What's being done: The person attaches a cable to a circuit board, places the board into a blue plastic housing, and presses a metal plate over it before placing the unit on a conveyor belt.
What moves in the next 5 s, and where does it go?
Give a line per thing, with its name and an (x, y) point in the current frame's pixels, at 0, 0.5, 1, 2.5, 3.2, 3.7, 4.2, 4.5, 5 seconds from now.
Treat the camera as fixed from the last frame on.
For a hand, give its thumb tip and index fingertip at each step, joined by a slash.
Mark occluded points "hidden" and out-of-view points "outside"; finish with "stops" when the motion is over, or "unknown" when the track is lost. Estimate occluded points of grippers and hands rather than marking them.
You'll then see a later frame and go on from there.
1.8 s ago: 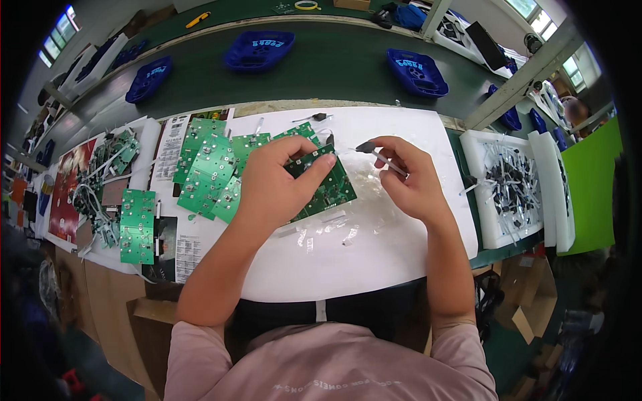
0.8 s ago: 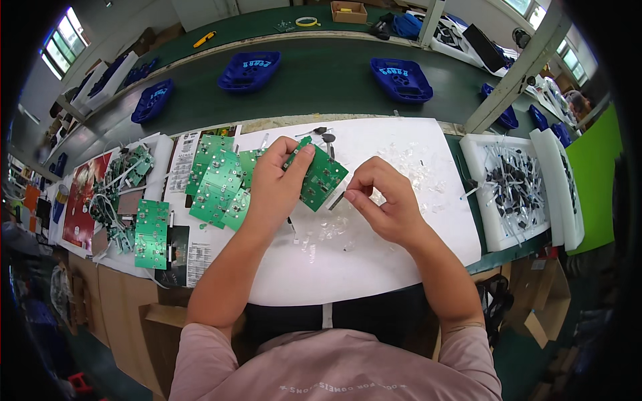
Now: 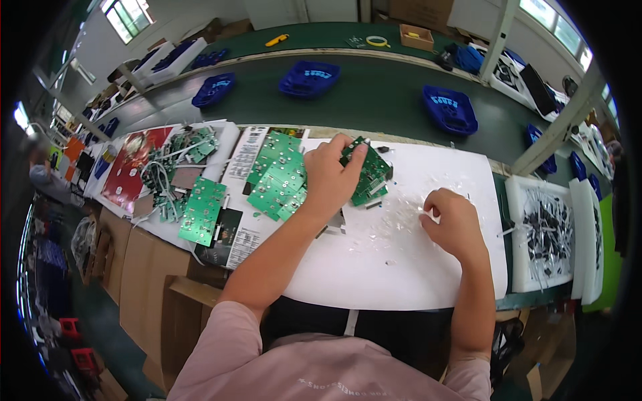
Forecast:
green circuit board with brown back: (367, 165) (403, 201) (408, 228) (468, 172) (460, 160) (438, 174) (430, 170) (437, 175) (432, 173)
blue plastic housing: (214, 89) (214, 89) (214, 89) (420, 133) (441, 190) (429, 187) (419, 187) stops
left hand: (364, 148)/(352, 151) (416, 190)/(408, 154) (412, 242)/(426, 182) (378, 138)/(396, 136) (413, 246)/(405, 156) (393, 211)/(418, 175) (374, 193)/(410, 168) (374, 196)/(417, 171) (370, 187)/(416, 165)
right hand: (428, 216)/(431, 212) (428, 212)/(420, 209) (428, 225)/(421, 208) (490, 182)/(462, 150) (437, 203)/(443, 177) (410, 208)/(435, 171) (417, 198)/(428, 167) (418, 205)/(428, 172) (420, 204)/(419, 169)

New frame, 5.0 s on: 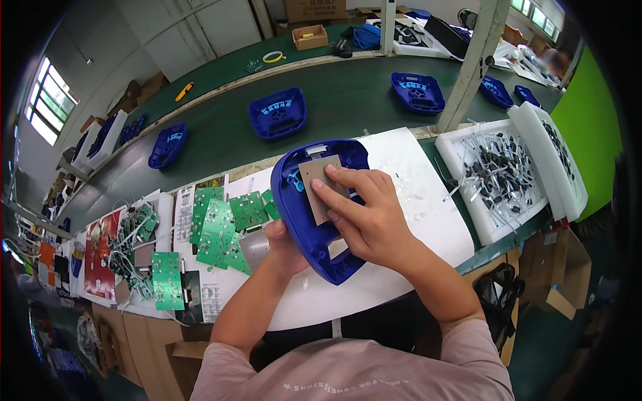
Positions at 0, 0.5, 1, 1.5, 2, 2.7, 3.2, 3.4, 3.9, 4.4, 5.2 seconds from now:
green circuit board with brown back: (324, 187) (341, 166) (324, 92) (304, 100) stops
green circuit board with brown back: (270, 204) (270, 204) (270, 204) (283, 203) (322, 202) (366, 166) (341, 185) (349, 188) (335, 191) (321, 194) (321, 193)
blue plastic housing: (321, 209) (337, 183) (327, 99) (308, 108) stops
blue plastic housing: (167, 146) (167, 146) (167, 146) (167, 146) (167, 146) (151, 159) (235, 149) (289, 183) (332, 205) (316, 210) (316, 213)
left hand: (275, 221)/(324, 175) (323, 183)/(340, 171) (307, 87)/(317, 92) (282, 204)/(275, 198) (325, 181)/(324, 176) (169, 164)/(157, 157) (215, 153)/(237, 148) (287, 175)/(314, 165) (292, 205)/(322, 182) (291, 237)/(321, 186) (293, 257)/(321, 180)
right hand: (337, 213)/(318, 184) (353, 189)/(347, 161) (370, 171)/(364, 152) (362, 181)/(353, 170) (332, 216)/(343, 182) (387, 190)/(385, 153) (365, 202)/(355, 161) (354, 199)/(354, 167) (328, 207)/(341, 177) (323, 213)/(323, 184) (321, 218)/(321, 189)

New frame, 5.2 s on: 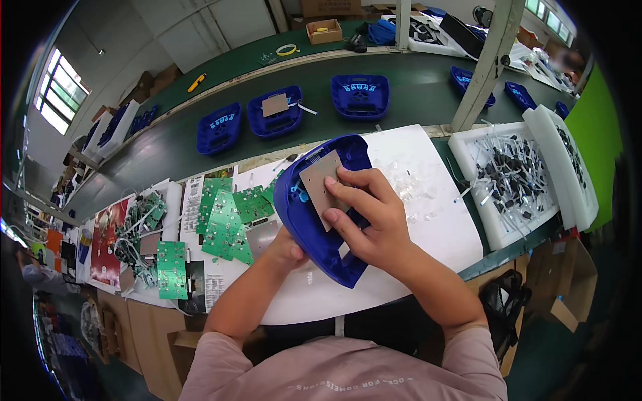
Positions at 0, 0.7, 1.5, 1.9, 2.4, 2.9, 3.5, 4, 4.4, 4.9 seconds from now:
green circuit board with brown back: (326, 187) (339, 194) (324, 195) (319, 198) (320, 198) (319, 201) (320, 201) (315, 203) (322, 204) (287, 179)
blue plastic housing: (323, 209) (335, 216) (322, 211) (317, 210) (319, 210) (321, 214) (322, 215) (322, 215) (328, 218) (300, 196)
left hand: (297, 252)/(330, 175) (298, 239)/(338, 182) (330, 203)/(312, 179) (332, 204)/(316, 180) (331, 202)/(317, 182) (335, 207)/(318, 180) (330, 198)/(319, 183) (331, 202)/(319, 188) (334, 202)/(320, 187) (302, 179)/(300, 172)
right hand: (328, 214)/(329, 184) (346, 194)/(382, 136) (347, 203)/(371, 151) (351, 198)/(372, 156) (349, 196)/(370, 158) (350, 199)/(371, 158) (349, 199)/(369, 163) (358, 184)/(377, 166) (356, 185)/(375, 167) (374, 189)/(392, 154)

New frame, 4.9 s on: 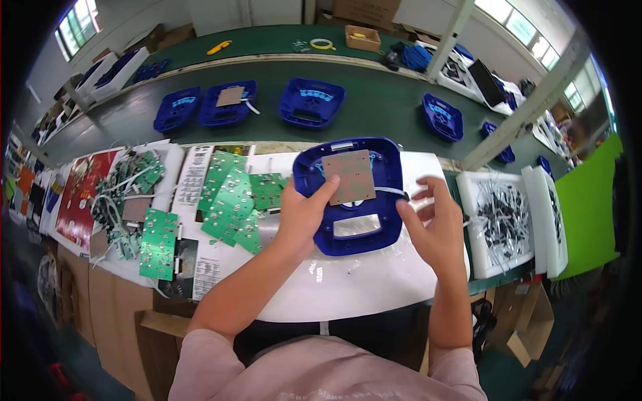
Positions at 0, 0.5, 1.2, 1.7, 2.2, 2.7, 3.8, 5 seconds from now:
green circuit board with brown back: (348, 176) (378, 126) (351, 83) stops
green circuit board with brown back: hidden hidden (294, 175) (348, 160) (335, 183) (380, 198) (380, 197) (432, 123)
blue plastic housing: (350, 196) (386, 139) (352, 90) stops
blue plastic housing: (178, 109) (178, 109) (176, 114) (153, 94) (326, 202) (351, 213) (369, 214) (433, 131)
left hand: (338, 177)/(331, 169) (311, 147)/(302, 132) (160, 124)/(156, 128) (148, 88)/(151, 93) (332, 247)/(304, 199) (366, 273)/(333, 223) (368, 273)/(345, 220) (427, 129)/(422, 130)
right hand: (403, 205)/(425, 178) (428, 144)/(432, 143) (321, 179)/(306, 159) (374, 184)/(372, 171) (350, 208)/(352, 205) (361, 231)/(381, 217) (377, 231)/(376, 204) (436, 299)/(439, 291)

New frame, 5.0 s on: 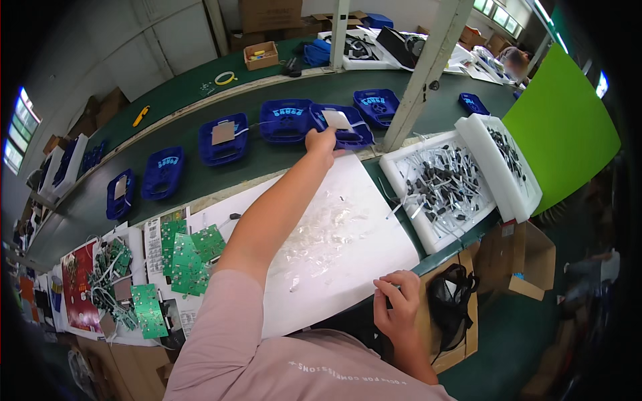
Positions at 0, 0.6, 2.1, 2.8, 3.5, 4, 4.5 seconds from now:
green circuit board with brown back: (336, 119) (218, 136) stops
green circuit board with brown back: (208, 243) (208, 243) (297, 282) (281, 227) (258, 233) (254, 234) (245, 233)
blue plastic housing: (340, 126) (218, 144) stops
blue plastic housing: (162, 172) (162, 172) (138, 188) (170, 239) (229, 256) (240, 255) (242, 251)
left hand: (334, 127)/(332, 127) (320, 174)/(324, 170) (125, 190)/(114, 195) (219, 260)/(188, 240) (284, 289)/(245, 265) (288, 290)/(250, 261) (276, 290)/(239, 251)
right hand: (380, 290)/(377, 284) (358, 291)/(353, 285) (335, 244)/(273, 267) (305, 207)/(286, 222) (273, 258)/(280, 242) (269, 255)/(264, 233) (275, 243)/(252, 224)

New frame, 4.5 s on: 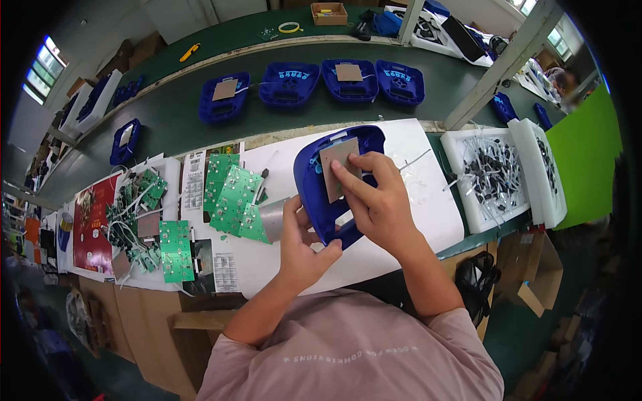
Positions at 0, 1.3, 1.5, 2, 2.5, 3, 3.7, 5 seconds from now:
green circuit board with brown back: (341, 168) (156, 120) (153, 121) (138, 125) stops
green circuit board with brown back: (274, 219) (274, 219) (276, 218) (282, 216) (314, 183) (353, 143) (344, 160) (222, 92)
blue plastic housing: (336, 186) (149, 127) (136, 130) stops
blue plastic housing: (290, 84) (290, 84) (290, 84) (290, 84) (250, 90) (317, 137) (341, 179) (221, 101)
left hand: (340, 239)/(306, 193) (143, 139)/(140, 142) (155, 117)/(150, 113) (235, 108)/(232, 103) (236, 106)/(236, 100) (323, 196)/(294, 163) (348, 235)/(320, 195) (202, 124)/(202, 119)
right hand: (351, 190)/(337, 164) (317, 226)/(308, 214) (266, 231)/(257, 209) (295, 227)/(290, 198) (323, 229)/(317, 208) (343, 180)/(358, 162) (342, 181)/(349, 153) (358, 212)/(352, 193)

